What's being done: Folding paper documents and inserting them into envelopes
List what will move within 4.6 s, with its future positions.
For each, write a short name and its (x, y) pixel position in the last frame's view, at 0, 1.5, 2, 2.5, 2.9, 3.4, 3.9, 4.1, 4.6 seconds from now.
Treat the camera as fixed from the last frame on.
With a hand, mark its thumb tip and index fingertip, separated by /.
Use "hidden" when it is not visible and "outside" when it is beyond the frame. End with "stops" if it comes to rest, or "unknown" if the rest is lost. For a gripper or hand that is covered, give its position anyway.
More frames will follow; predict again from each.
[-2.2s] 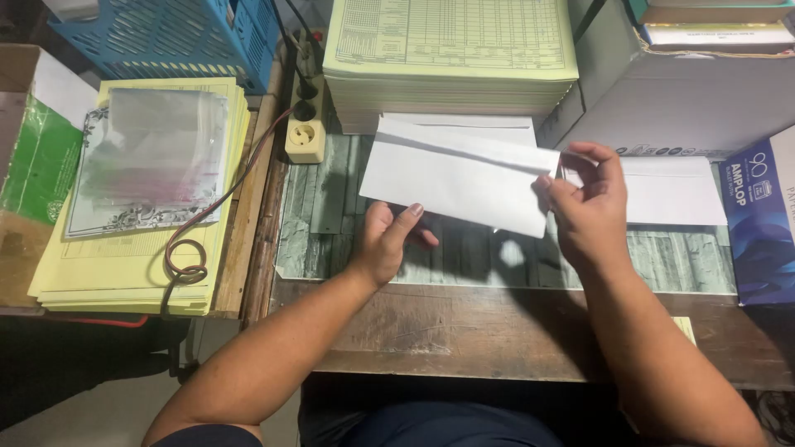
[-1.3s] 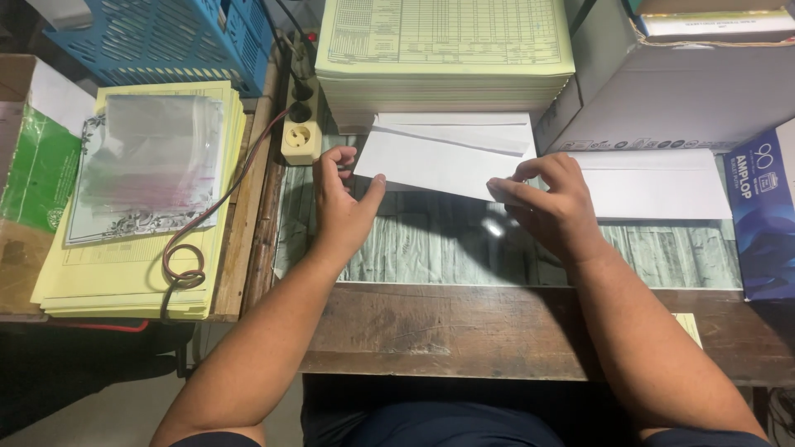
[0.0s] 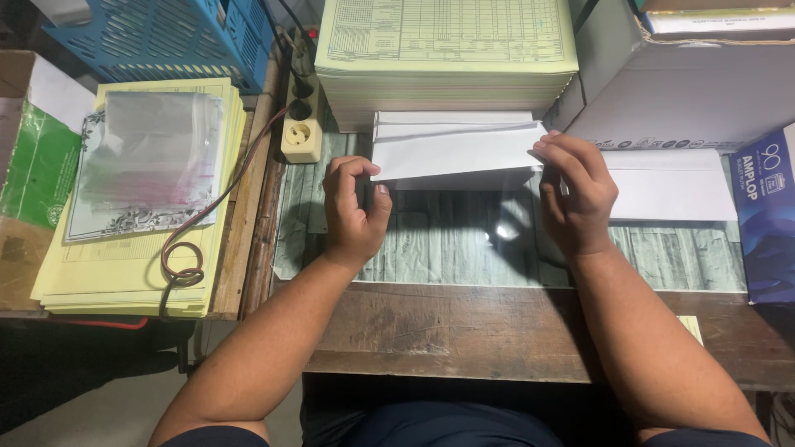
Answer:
yellow printed form sheet: (447, 17) (447, 17) (442, 12) (447, 27) (446, 77) (462, 174) (445, 178) (431, 183) (424, 191)
left hand: (381, 183)/(375, 175) (436, 207)/(419, 155) (453, 263)/(456, 258) (456, 269)/(447, 270) (462, 284)/(455, 282) (470, 300)/(477, 287) (470, 301)/(463, 293) (469, 303)/(472, 292) (462, 305)/(462, 293)
right hand: (544, 164)/(534, 148) (482, 192)/(483, 149) (547, 100)/(524, 64) (553, 85)/(552, 101) (512, 182)/(508, 174) (512, 251)/(511, 258) (513, 253)/(503, 253) (502, 271)/(499, 258) (492, 288)/(490, 272)

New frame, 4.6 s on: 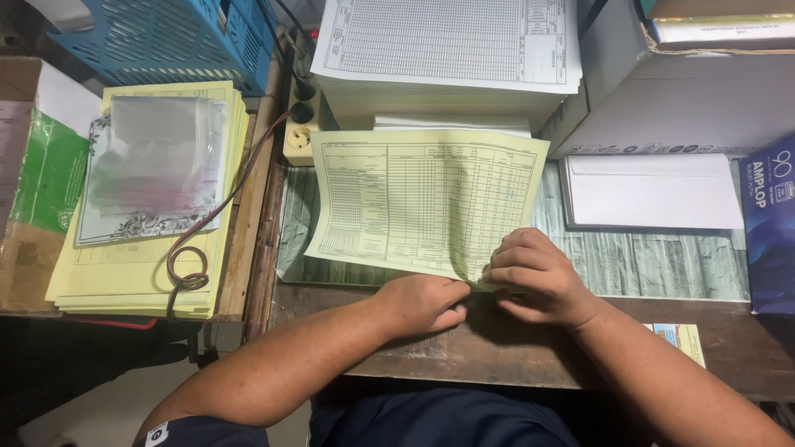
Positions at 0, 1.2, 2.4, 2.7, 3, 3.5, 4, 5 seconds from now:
yellow printed form sheet: (422, 202) (495, 272) (451, 275) (450, 270) (441, 270) stops
left hand: (461, 311)/(460, 298) (417, 263)/(411, 218) (434, 303)/(450, 252) (426, 297)/(442, 248) (431, 298)/(438, 249) (456, 295)/(456, 238) (455, 292)/(456, 232) (456, 299)/(456, 228)
right hand: (489, 298)/(487, 282) (574, 227)/(567, 199) (553, 242)/(558, 254) (529, 267)/(505, 259) (500, 295)/(492, 272) (484, 300)/(479, 272) (490, 301)/(483, 237) (488, 301)/(486, 235)

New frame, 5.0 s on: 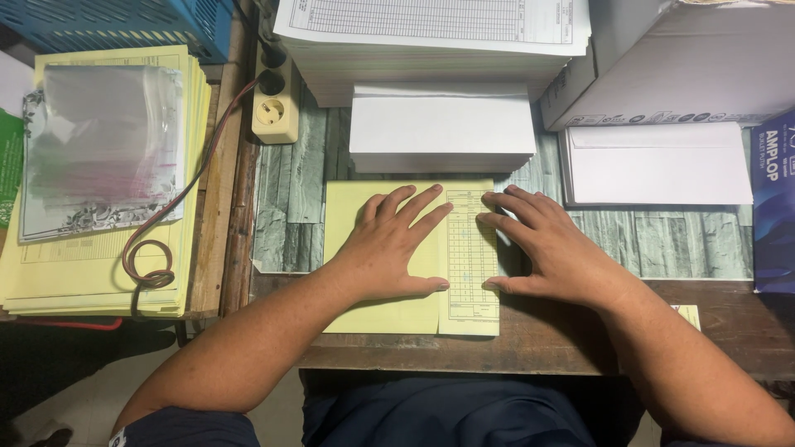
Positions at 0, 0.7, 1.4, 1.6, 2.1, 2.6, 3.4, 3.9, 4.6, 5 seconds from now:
yellow printed form sheet: (426, 257) (427, 258) (427, 259) (428, 258) (429, 256) (431, 256) (456, 240) (464, 282) (455, 257) (454, 263)
left hand: (447, 287)/(447, 210) (444, 288)/(446, 212) (445, 291)/(448, 211) (445, 290)/(446, 210) (448, 285)/(447, 191) (449, 290)/(452, 196) (386, 226)/(376, 152) (369, 216)/(398, 197) (427, 292)/(448, 232) (429, 306)/(459, 243)
right hand: (482, 287)/(479, 216) (527, 306)/(490, 252) (510, 254)/(491, 217) (493, 234)/(488, 189) (497, 250)/(496, 183) (487, 261)/(505, 183) (545, 255)/(576, 173) (526, 301)/(532, 288) (546, 267)/(513, 242) (537, 263)/(509, 241)

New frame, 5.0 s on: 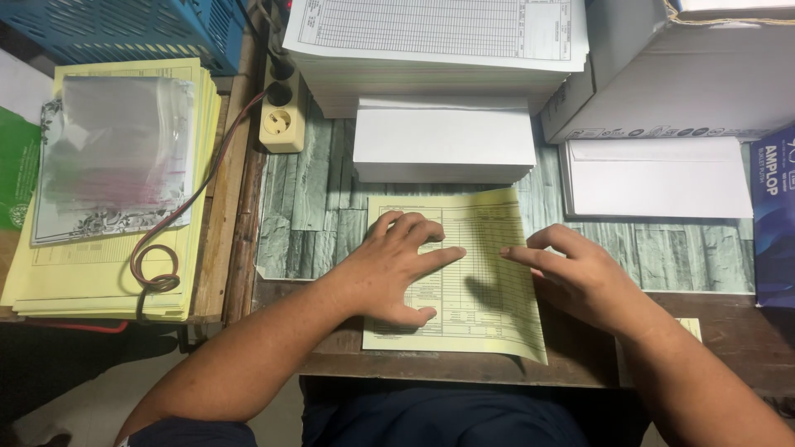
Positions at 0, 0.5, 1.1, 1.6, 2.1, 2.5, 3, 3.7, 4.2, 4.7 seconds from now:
yellow printed form sheet: (455, 273) (448, 278) (436, 278) (430, 277) (432, 276) (432, 277) (431, 275) (428, 275) (430, 272) (487, 215)
left hand: (429, 315)/(460, 253) (436, 310)/(449, 242) (440, 307)/(447, 230) (427, 305)/(440, 224) (429, 307)/(436, 224) (429, 307)/(437, 223) (428, 308)/(436, 224) (426, 355)/(440, 224) (424, 351)/(444, 215) (426, 283)/(396, 222)
right hand: (537, 275)/(508, 252) (476, 306)/(467, 266) (469, 286)/(467, 242) (470, 297)/(468, 233) (473, 299)/(471, 235) (475, 279)/(474, 221) (514, 356)/(474, 307) (469, 266)/(484, 201) (463, 267)/(523, 178) (541, 270)/(548, 211)

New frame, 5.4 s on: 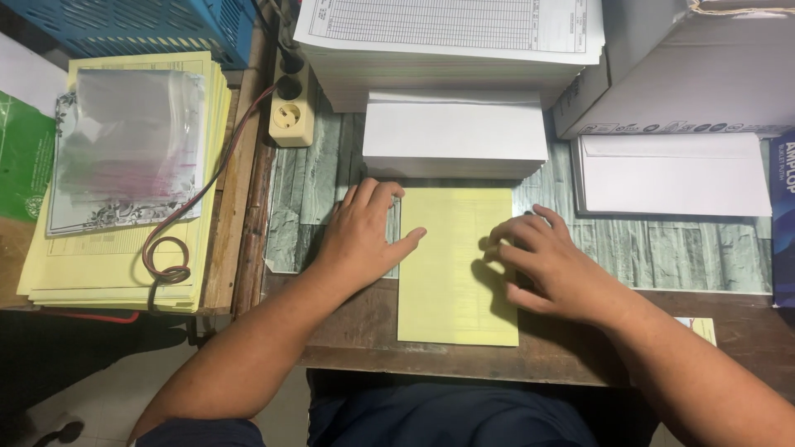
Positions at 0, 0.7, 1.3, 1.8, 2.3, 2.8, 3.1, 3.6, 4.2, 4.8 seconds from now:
left hand: (418, 233)/(398, 196) (430, 241)/(404, 170) (450, 287)/(455, 255) (447, 280)/(453, 249) (437, 285)/(451, 256) (446, 293)/(466, 259) (453, 296)/(473, 255) (458, 301)/(476, 248) (459, 302)/(476, 249) (463, 313)/(476, 236)
right hand: (504, 286)/(491, 262) (484, 289)/(478, 239) (500, 290)/(480, 230) (485, 290)/(481, 225) (495, 284)/(482, 225) (494, 285)/(489, 214) (496, 284)/(493, 204) (493, 284)/(494, 203) (491, 285)/(489, 214) (471, 304)/(471, 220)

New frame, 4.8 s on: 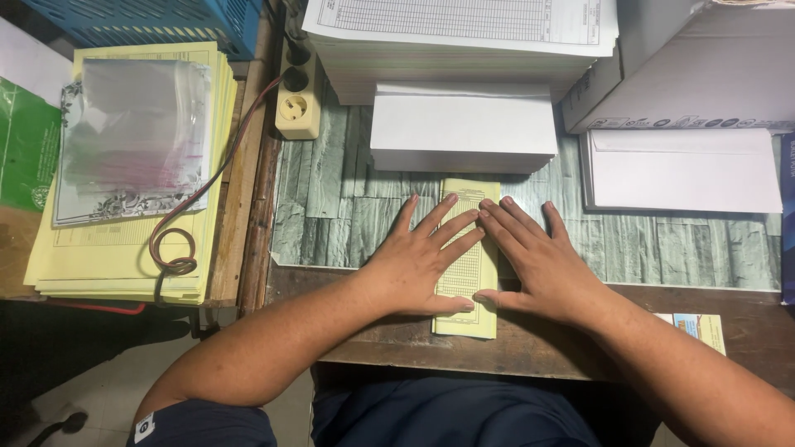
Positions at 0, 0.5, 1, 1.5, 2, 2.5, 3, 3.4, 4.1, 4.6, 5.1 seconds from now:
yellow printed form sheet: (467, 258) (468, 259) (469, 258) (468, 261) (484, 251) (487, 250) (486, 251) (486, 255) (488, 310) stops
white envelope: (684, 170) (684, 170) (684, 170) (684, 170) (684, 170) (684, 169) (682, 166) (601, 151) (458, 208) (455, 198) (468, 223)
left hand: (468, 307)/(483, 231) (467, 294)/(452, 193) (411, 360)/(441, 292) (447, 302)/(456, 257) (474, 277)/(481, 243) (473, 269)/(476, 241) (475, 268)/(479, 236) (480, 287)/(482, 235) (458, 234)/(431, 264) (419, 201)/(415, 183) (476, 261)/(400, 156)
right hand: (477, 299)/(478, 214) (478, 300)/(477, 217) (477, 299)/(477, 217) (477, 297)/(478, 216) (645, 217)/(647, 184) (679, 223)/(666, 210) (689, 217)/(678, 197) (621, 215)/(621, 221) (488, 245)/(505, 162) (510, 219)/(487, 218) (467, 254)/(489, 220)

